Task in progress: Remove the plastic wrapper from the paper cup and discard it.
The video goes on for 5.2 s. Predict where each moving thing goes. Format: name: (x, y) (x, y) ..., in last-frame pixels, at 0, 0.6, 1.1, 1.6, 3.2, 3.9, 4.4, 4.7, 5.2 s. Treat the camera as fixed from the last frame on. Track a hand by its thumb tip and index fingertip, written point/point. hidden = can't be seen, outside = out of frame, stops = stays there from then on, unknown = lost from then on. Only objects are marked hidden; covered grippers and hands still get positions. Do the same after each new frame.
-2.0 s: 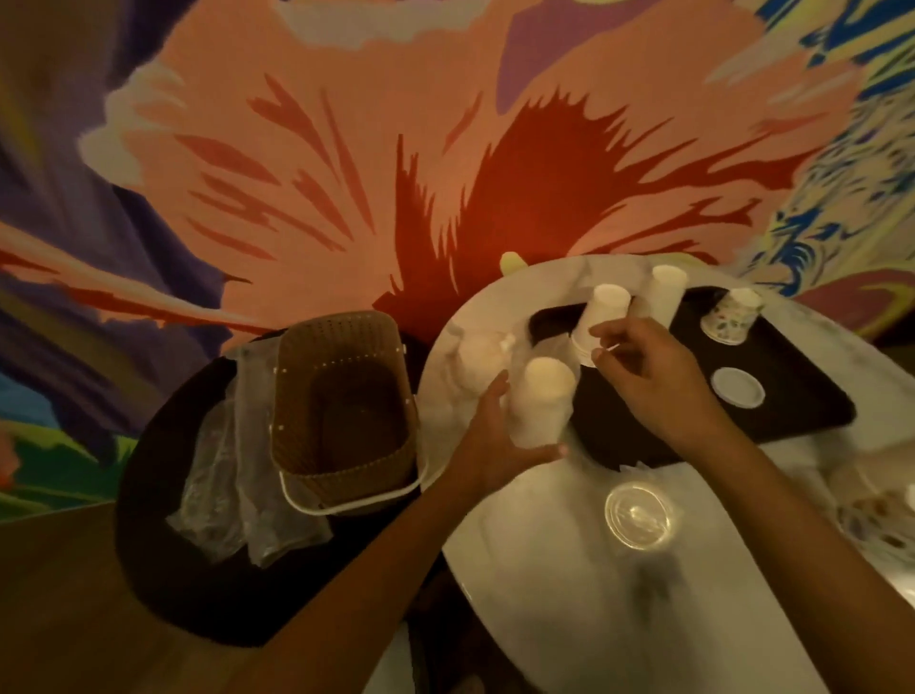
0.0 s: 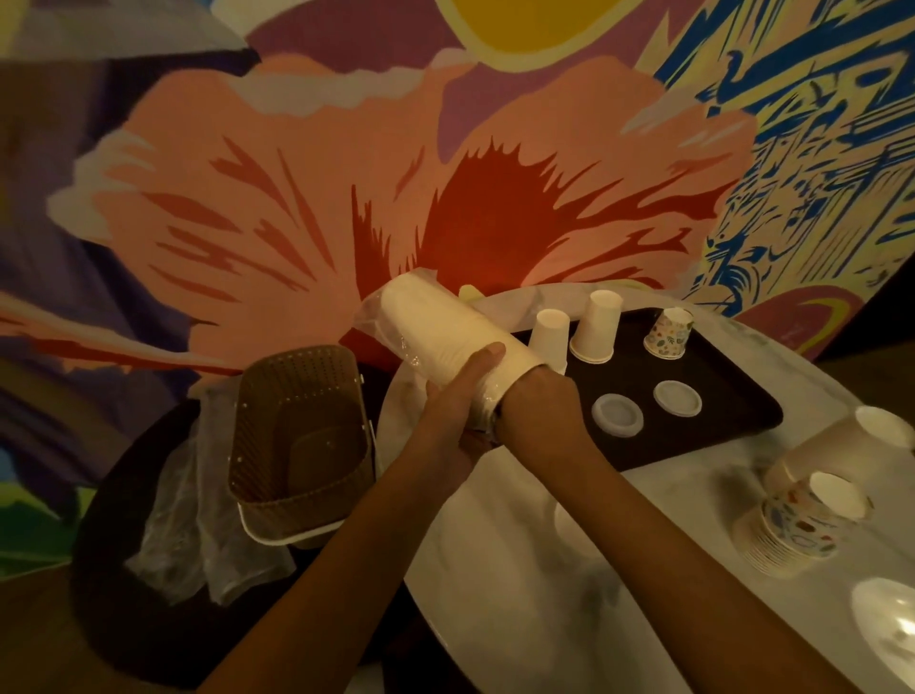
stack of white paper cups: (455, 341) (421, 349) (458, 359) (492, 392) hidden (737, 523) stops
clear plastic cup wrapper: (436, 332) (466, 360) (566, 368) (571, 401) (825, 423) (828, 376) (834, 272) (675, 257) (257, 371)
left hand: (494, 352)/(471, 367) (480, 335)/(432, 356) (549, 336)/(474, 380) (592, 372)/(516, 410) unknown
right hand: (501, 387)/(506, 393) (599, 400)/(590, 399) (701, 397)/(689, 392) (636, 392)/(632, 377) (808, 402)/(782, 372) (831, 297)/(854, 294) (836, 118)/(881, 19) (667, 245)/(653, 219) (337, 335)/(334, 317)

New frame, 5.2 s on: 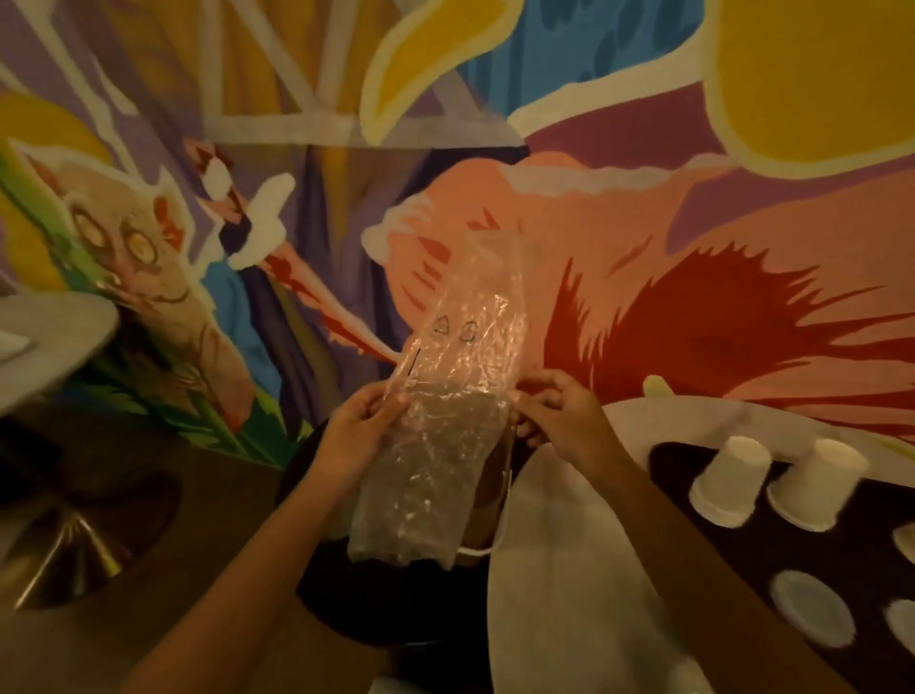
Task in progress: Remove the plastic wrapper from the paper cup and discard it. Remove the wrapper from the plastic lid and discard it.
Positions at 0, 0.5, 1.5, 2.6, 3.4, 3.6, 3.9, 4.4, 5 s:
clear plastic cup wrapper: (446, 401) (367, 426) (382, 450) (370, 484) stops
frosted plastic lid bag: (578, 454) (578, 454) (578, 454) (646, 534) (752, 637) (723, 658) (703, 659) (657, 597) (645, 525)
tall stack of translucent lids: (582, 461) (582, 461) (582, 461) (631, 547) (750, 669) (725, 693) outside (652, 650) (636, 602)
left hand: (407, 391)/(413, 385) (343, 421)/(339, 413) (372, 444)/(379, 438) (665, 508)/(678, 475) (833, 651)/(804, 606) (840, 672)/(810, 645) (828, 671)/(846, 643) (744, 578)/(758, 559) (726, 506)/(761, 554)
right hand: (512, 392)/(516, 375) (444, 392)/(437, 388) (537, 413)/(551, 393) (682, 520)/(676, 520) (911, 579)/(911, 604) (811, 637)/(815, 637) (807, 644)/(809, 643) (880, 549)/(895, 564) (832, 455)/(831, 407)

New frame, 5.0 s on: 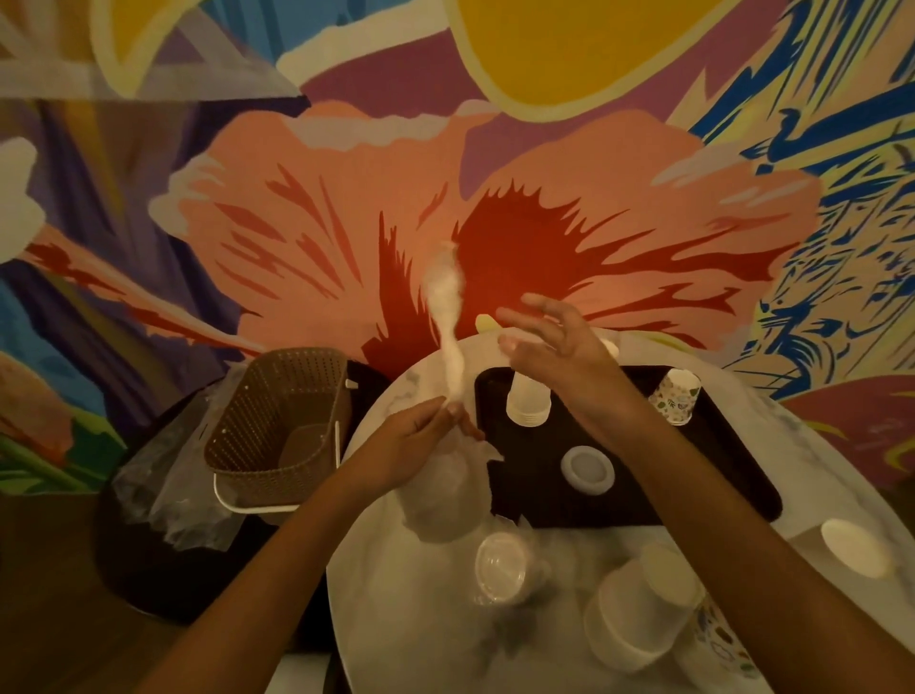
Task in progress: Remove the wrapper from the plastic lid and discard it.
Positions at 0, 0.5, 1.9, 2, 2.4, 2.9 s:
frosted plastic lid bag: (448, 436) (490, 466) (502, 436) (507, 439) (493, 444) (468, 433)
tall stack of translucent lids: (443, 501) (467, 540) (441, 477) (433, 480) (401, 486) (358, 496)
left hand: (460, 396)/(483, 426) (493, 458)/(496, 455) (441, 430)/(435, 423) (439, 437)/(438, 422) (404, 438)/(412, 433) (355, 449)/(371, 441)
right hand: (502, 333)/(510, 298) (514, 363)/(493, 374) (547, 416)/(538, 412) (563, 410)/(567, 403) (582, 407)/(592, 392) (613, 374)/(603, 380)

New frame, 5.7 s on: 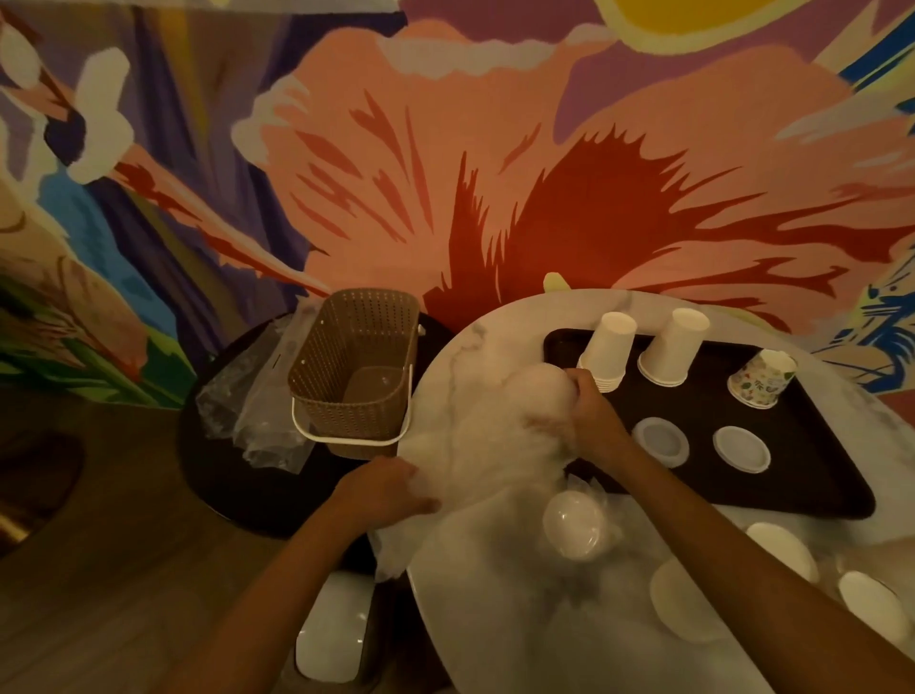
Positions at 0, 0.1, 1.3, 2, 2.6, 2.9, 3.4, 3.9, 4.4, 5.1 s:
frosted plastic lid bag: (475, 451) (466, 445) (457, 377) (254, 312) (287, 365) (291, 382) (278, 397) stops
tall stack of translucent lids: (540, 401) (540, 416) (512, 450) stops
clear plastic lid sleeve: (579, 521) (579, 521) (579, 521) (579, 521) (579, 521) (579, 521) (579, 521) (579, 521) (581, 515) (574, 424)
short stack of white lids: (576, 524) (576, 524) (576, 524) (576, 524) (576, 524) (576, 524) (576, 524) (576, 524) (579, 522) (538, 431)
left hand: (451, 494)/(427, 469) (420, 464)/(406, 461) (425, 418)/(414, 417) (217, 374)/(220, 339) (289, 410)/(291, 373) (301, 429)/(309, 406) (262, 377)/(274, 358) (488, 409)/(499, 395) (602, 558)/(586, 479) (589, 458)/(541, 364)
right hand: (528, 416)/(551, 376) (515, 431)/(550, 389) (459, 400)/(477, 392) (314, 268)/(317, 270) (381, 336)/(393, 313) (383, 352)/(388, 326) (402, 341)/(400, 322) (559, 414)/(553, 390) (600, 496)/(610, 481) (614, 387)/(602, 391)

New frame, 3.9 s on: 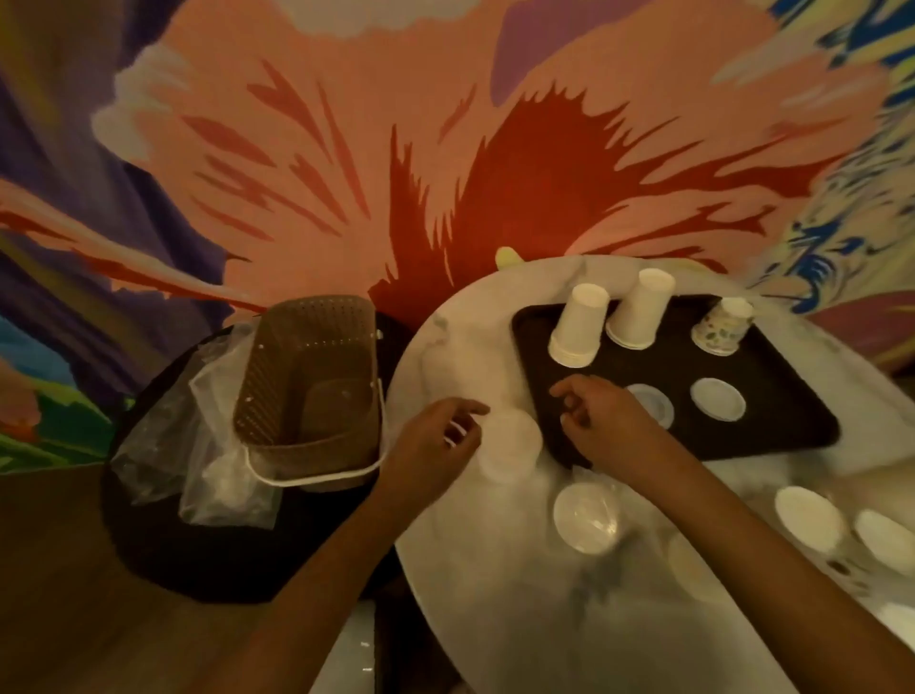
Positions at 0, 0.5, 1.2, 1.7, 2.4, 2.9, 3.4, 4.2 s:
clear plastic lid sleeve: (589, 514) (589, 504) (580, 421) (569, 383) (494, 369) (477, 370) (533, 389) (512, 364)
short stack of white lids: (586, 518) (589, 512) (547, 440) (446, 433) (354, 452) (319, 439) (362, 450) (364, 450)
left hand: (480, 421)/(489, 402) (624, 549)/(588, 467) (609, 459)/(536, 363) (493, 443)/(454, 389) (393, 433)/(347, 387) (366, 432)/(312, 371) (412, 438)/(360, 383) (368, 401)/(387, 394)
right hand: (558, 411)/(545, 384) (605, 482)/(608, 461) (615, 374)/(599, 378) (679, 292)/(656, 294) (621, 296)/(607, 304) (622, 307)/(619, 306) (652, 300)/(642, 319) (611, 368)/(588, 314)

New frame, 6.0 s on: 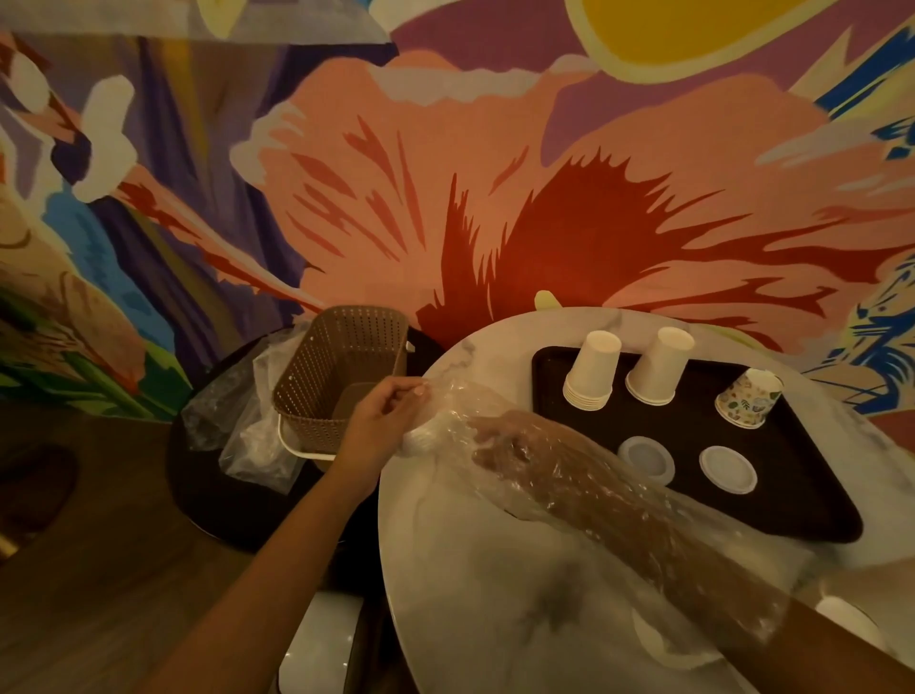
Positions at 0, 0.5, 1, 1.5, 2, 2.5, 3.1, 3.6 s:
clear plastic lid sleeve: (586, 501) (564, 486) (434, 478) (358, 541) (361, 544) (349, 441) (238, 339) (294, 388)
short stack of white lids: (426, 434) (448, 446) (469, 458) (529, 494) (515, 535) (510, 544) (510, 544) hidden
left hand: (422, 389)/(431, 383) (399, 373)/(406, 361) (328, 508)/(320, 509) (244, 637)/(241, 642) (256, 669)/(255, 676) (271, 561)/(279, 555) (194, 375)/(173, 343) (279, 435)/(283, 417)

